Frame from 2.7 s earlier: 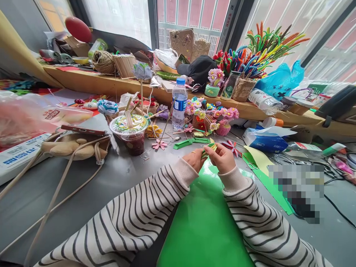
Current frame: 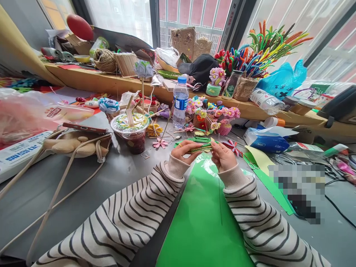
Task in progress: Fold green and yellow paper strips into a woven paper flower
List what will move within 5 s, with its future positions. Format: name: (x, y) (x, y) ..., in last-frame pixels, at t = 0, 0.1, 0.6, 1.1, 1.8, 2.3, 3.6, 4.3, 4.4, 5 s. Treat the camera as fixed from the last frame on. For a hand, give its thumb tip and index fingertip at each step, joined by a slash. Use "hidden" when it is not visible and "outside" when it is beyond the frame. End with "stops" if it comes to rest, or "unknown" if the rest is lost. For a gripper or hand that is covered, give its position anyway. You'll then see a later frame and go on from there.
folded green and yellow paper bundle: (202, 148) (203, 148) (203, 148) (201, 143) (204, 140) (207, 139) (202, 139) (204, 143) (205, 145) (210, 152)
thin white string: (220, 194) (221, 196) (220, 197) (230, 177) hidden hidden hidden hidden hidden hidden
left hand: (201, 153)/(202, 145) (201, 153)/(201, 145) (200, 151)/(201, 147) (195, 147)/(196, 144) (196, 147)/(198, 143) (197, 145)/(198, 140) (192, 141)/(195, 138) (197, 143)/(198, 141) (198, 145)/(199, 143) (201, 153)/(206, 152)
right hand: (212, 142)/(214, 146) (212, 142)/(213, 146) (211, 143)/(212, 148) (224, 138)/(222, 143) (203, 148)/(199, 156) (202, 147)/(198, 139) (200, 153)/(196, 152) (201, 154)/(198, 155) (202, 154)/(199, 156) (209, 155)/(204, 160)

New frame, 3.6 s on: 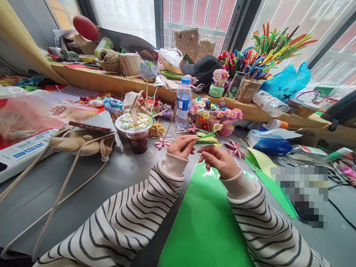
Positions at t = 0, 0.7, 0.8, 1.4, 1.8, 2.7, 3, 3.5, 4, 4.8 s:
folded green and yellow paper bundle: (205, 139) (208, 144) (208, 146) (213, 153) (216, 160) (208, 158) (206, 157) (190, 163) (189, 162) (203, 147)
left hand: (195, 142)/(199, 139) (200, 144)/(201, 142) (201, 146)/(202, 143) (205, 154)/(209, 152) (208, 155)/(209, 155) (207, 159)/(212, 160) (205, 158)/(210, 159) (197, 166)/(198, 157) (196, 164)/(187, 153) (200, 148)/(193, 144)
right hand: (203, 153)/(199, 153) (204, 154)/(201, 155) (205, 155)/(202, 156) (213, 156)/(207, 161) (212, 157)/(207, 155) (207, 168)/(205, 154) (204, 164)/(204, 153) (195, 171)/(196, 160) (194, 167)/(197, 160) (205, 151)/(199, 147)

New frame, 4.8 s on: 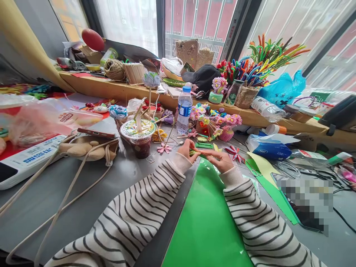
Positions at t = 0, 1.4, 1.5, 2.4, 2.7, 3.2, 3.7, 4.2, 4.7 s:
folded green and yellow paper bundle: (204, 152) (210, 154) (210, 154) (213, 159) (210, 161) (209, 161) (206, 159) (208, 163) (209, 163)
thin white string: hidden (205, 192) (205, 192) (235, 213) (245, 214) (195, 179) (187, 193) (172, 182) (186, 185)
left hand: (201, 152)/(194, 149) (215, 154)/(197, 146) (217, 153)/(196, 145) (214, 160)/(218, 147) (209, 160)/(211, 153) (211, 157)/(209, 151) (210, 154)/(207, 152) (209, 152)/(200, 150) (209, 152)/(199, 150)
right hand: (206, 156)/(200, 152) (208, 160)/(210, 156) (209, 159)/(211, 156) (216, 159)/(213, 167) (211, 162)/(207, 168) (211, 158)/(204, 165) (206, 156)/(201, 165) (206, 154)/(201, 169) (210, 155)/(200, 166)

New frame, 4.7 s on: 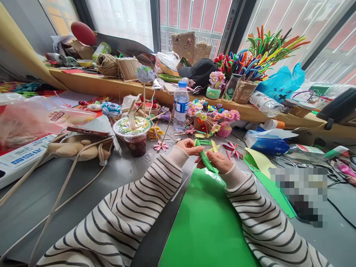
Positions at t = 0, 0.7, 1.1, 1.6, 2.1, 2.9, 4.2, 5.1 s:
folded green and yellow paper bundle: (206, 160) (206, 160) (210, 152) (212, 152) (209, 150) (209, 148) (198, 152) (198, 155)
thin white string: (183, 183) (192, 165) (201, 160) (201, 156) (200, 153) hidden hidden (204, 153)
left hand: (206, 149)/(195, 147) (206, 148)/(196, 147) (206, 164)/(200, 164) (204, 159)/(199, 159) (201, 153)/(197, 154) (204, 151)/(204, 145) (203, 153)/(195, 147) (202, 152)/(193, 148)
right hand: (207, 152)/(197, 163) (202, 152)/(200, 163) (208, 148)/(204, 160) (213, 149)/(210, 164) (209, 153)/(204, 155) (211, 154)/(205, 157) (198, 157)/(196, 156) (208, 151)/(205, 150)

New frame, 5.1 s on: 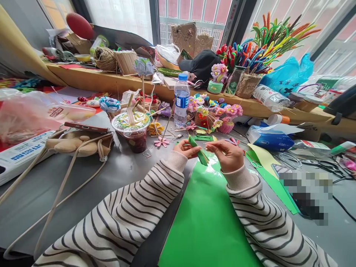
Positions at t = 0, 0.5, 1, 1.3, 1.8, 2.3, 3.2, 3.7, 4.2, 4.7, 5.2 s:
folded green and yellow paper bundle: (199, 151) (200, 149) (196, 146) (196, 146) (200, 155) (211, 161) (213, 164) (212, 158) (212, 154) (206, 142) (204, 143)
thin white string: (205, 148) (208, 150) (207, 147) (204, 150) (203, 153) (209, 155) (211, 153) (208, 152) (205, 152) (203, 151) (200, 154)
left hand: (203, 147)/(194, 144) (204, 146)/(201, 145) (201, 146)/(200, 146) (199, 150)/(201, 154) (202, 159)/(203, 162) (207, 164)/(210, 158) (212, 167)/(206, 154) (209, 159)/(198, 154) (208, 156)/(210, 150) (203, 149)/(204, 142) (199, 147)/(201, 143)
right hand: (209, 147)/(207, 145) (214, 142)/(212, 141) (214, 143)/(210, 144) (209, 151)/(207, 152) (204, 154)/(204, 157) (213, 155)/(212, 157) (215, 146)/(212, 149) unknown

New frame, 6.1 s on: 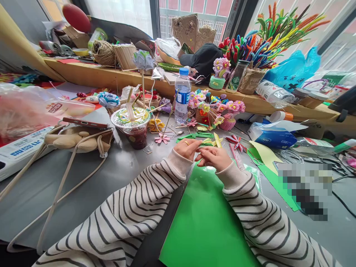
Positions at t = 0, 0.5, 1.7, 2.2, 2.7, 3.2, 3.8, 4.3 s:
folded green and yellow paper bundle: (202, 151) (201, 144) (210, 157) (216, 153) (202, 142) (202, 141) (201, 148) (203, 148)
thin white string: (197, 156) (201, 154) (205, 151) (204, 149) (203, 147) (202, 148) hidden hidden
left hand: (198, 146)/(203, 143) (197, 146)/(197, 140) unknown
right hand: (199, 151)/(198, 153) (197, 156)/(199, 153) (206, 151)/(209, 153) (211, 147)/(212, 150) (205, 147)/(208, 148) (205, 148)/(206, 153) (203, 151)/(205, 158) (201, 152)/(205, 157)

